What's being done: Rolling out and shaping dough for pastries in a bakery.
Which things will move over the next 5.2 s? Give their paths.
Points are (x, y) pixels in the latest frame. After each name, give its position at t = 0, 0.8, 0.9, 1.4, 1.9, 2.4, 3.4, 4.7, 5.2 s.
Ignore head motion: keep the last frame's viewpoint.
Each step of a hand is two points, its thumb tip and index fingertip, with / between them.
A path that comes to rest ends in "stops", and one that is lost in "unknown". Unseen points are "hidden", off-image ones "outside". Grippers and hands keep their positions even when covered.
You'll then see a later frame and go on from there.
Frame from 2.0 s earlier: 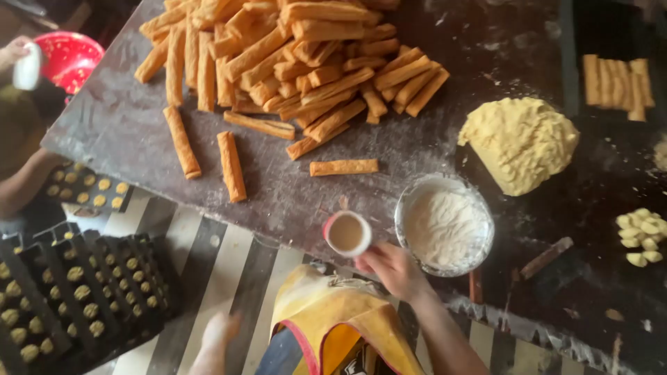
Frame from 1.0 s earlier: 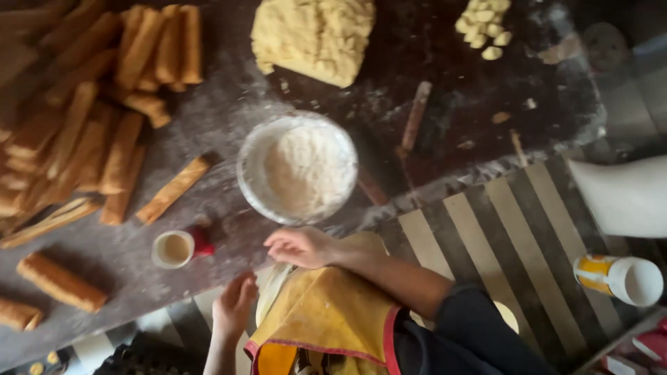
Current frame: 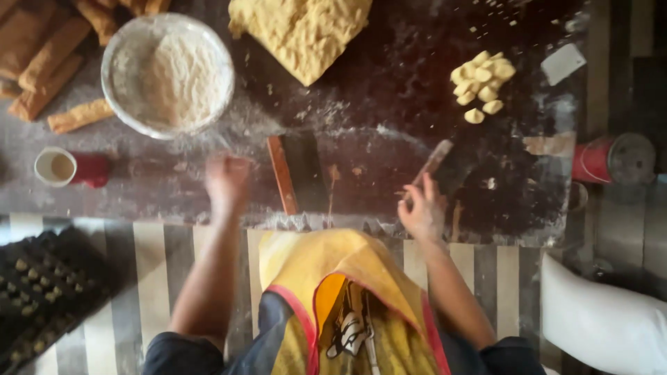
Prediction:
dough scraper with orange-brown wooden handle: (297, 173) (336, 42) (348, 46) (344, 103) (299, 66) (297, 133) (307, 32) stops
dark dough scraper with flour-crusted handle: (437, 173) (451, 176) stops
smooth portion of yellow dough: hidden hidden hidden (335, 95) (312, 98) (323, 104) (315, 100) (345, 137) (349, 143)
left hand: (242, 165)/(233, 155) (324, 34)/(324, 23) (340, 33)/(335, 36) (339, 74)/(340, 71) (280, 55)/(283, 48) (288, 143)/(292, 127) (310, 108)/(306, 77) (343, 109)/(333, 91) (346, 170)/(346, 141)
right hand: (400, 201)/(406, 184) (342, 57)/(359, 42) (341, 54)/(358, 42) (344, 101)/(361, 89) (293, 85)/(317, 55) (299, 152)/(322, 111) (299, 112)/(313, 85) (352, 113)/(352, 97) (348, 180)/(362, 147)

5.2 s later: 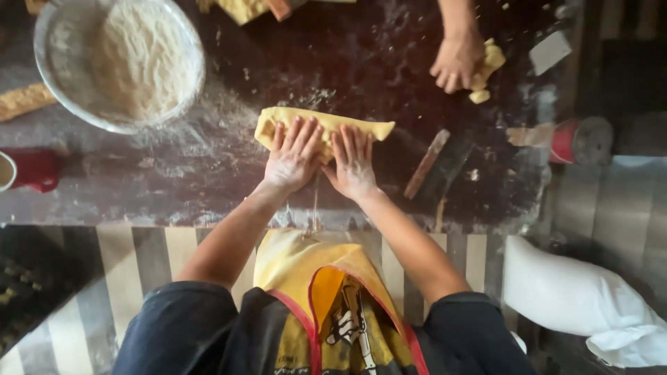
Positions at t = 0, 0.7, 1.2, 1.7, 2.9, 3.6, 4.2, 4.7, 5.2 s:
smooth portion of yellow dough: (323, 130) (327, 152) (327, 145) (330, 146) (335, 159) (337, 151) (338, 181) (340, 148) (336, 190)
left hand: (321, 159)/(319, 128) (300, 153)/(282, 118) (342, 181)/(331, 140) (330, 153)/(315, 117) (320, 213)/(327, 184) (339, 127)/(333, 103) (334, 190)/(333, 168) (341, 140)/(332, 113) (328, 227)/(332, 208)
right hand: (323, 169)/(336, 134) (356, 157)/(372, 129) (320, 175)/(342, 140) (337, 152)/(346, 122) (341, 213)/(339, 181) (348, 124)/(347, 105) (349, 187)/(353, 169) (348, 128)/(348, 116) (352, 223)/(356, 207)

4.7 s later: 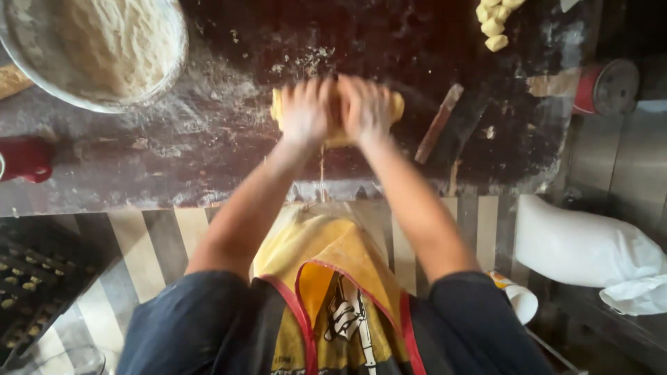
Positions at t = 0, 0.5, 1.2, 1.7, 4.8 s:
smooth portion of yellow dough: (337, 114) (335, 159) (330, 156) (329, 85) (309, 85)
left hand: (337, 104)/(325, 75) (330, 199)/(333, 178) (332, 190)/(333, 167) unknown
right hand: (345, 90)/(343, 78) (354, 193)/(358, 176) (349, 181)/(352, 159) (346, 40)/(362, 5) (353, 40)/(372, 0)

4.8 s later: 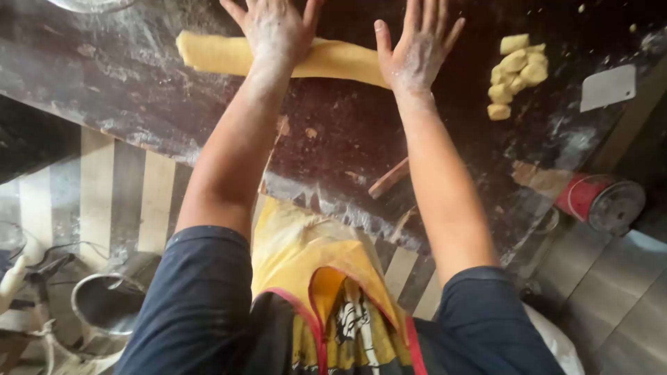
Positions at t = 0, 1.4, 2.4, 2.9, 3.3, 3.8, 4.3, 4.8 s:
dark dough scraper with flour-crusted handle: (394, 183) (394, 183) (394, 183) (436, 182) (487, 187) (477, 185) stops
smooth portion of yellow dough: (311, 58) (307, 4) (307, 4) (307, 4) (307, 4) (306, 11) (285, 130) (285, 170)
left hand: (318, 7)/outside (40, 160)/(26, 142) (110, 90)/(68, 52) (230, 78)/(191, 25) (340, 154)/(352, 120) (270, 21)/outside (245, 68)/(230, 24) (254, 182)/(257, 127)
right hand: (377, 30)/outside outside (357, 187)/(345, 178) (357, 170)/(365, 147) (423, 196)/(432, 177) (327, 10)/outside (312, 89)/(328, 57) (263, 189)/(282, 161)

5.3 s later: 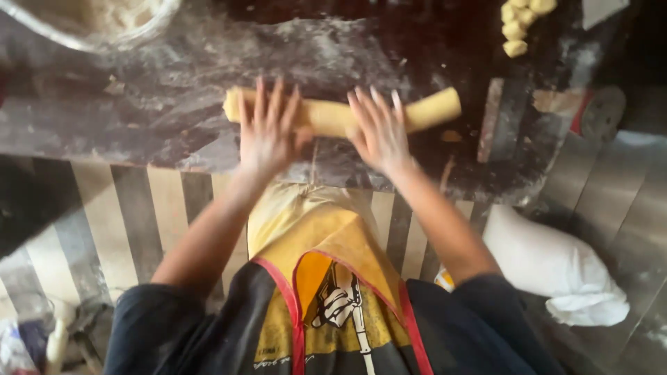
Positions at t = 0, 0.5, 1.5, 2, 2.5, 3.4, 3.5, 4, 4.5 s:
smooth portion of yellow dough: (339, 118) (341, 118) (320, 69) (276, 147) (289, 73) (312, 85) (310, 79) (297, 57) (297, 57)
left hand: (310, 132)/(295, 91) (307, 99)/(281, 50) unknown
right hand: (350, 130)/(353, 96) (320, 111)/(342, 70) (364, 38)/outside (367, 188)/(376, 159) (372, 53)/(390, 13) (387, 62)/(407, 32) (365, 61)/(381, 29) (48, 24)/(51, 24) (412, 206)/(404, 198)

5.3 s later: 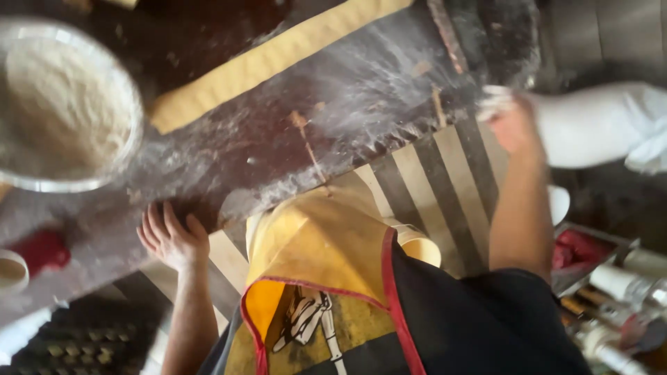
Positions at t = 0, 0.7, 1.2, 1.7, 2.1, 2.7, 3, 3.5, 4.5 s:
smooth portion of yellow dough: (279, 53) (305, 38) (301, 71) (296, 98) (323, 130) (299, 91) (323, 133) (288, 87) (290, 108)
left hand: (188, 212)/(164, 201) (259, 72)/(240, 37) (311, 104)/(281, 64) (243, 90)/(208, 69) (290, 187)/(262, 163) (265, 55)/(217, 24) (300, 202)/(279, 166) (223, 79)/(202, 80) (296, 106)/(263, 74)
right hand: (497, 96)/(491, 86) outside (373, 82)/(366, 48) (335, 70)/(328, 42) (364, 147)/(352, 130) (290, 55)/(288, 14) (332, 168)/(322, 141) (297, 49)/(300, 17) (341, 60)/(339, 22)

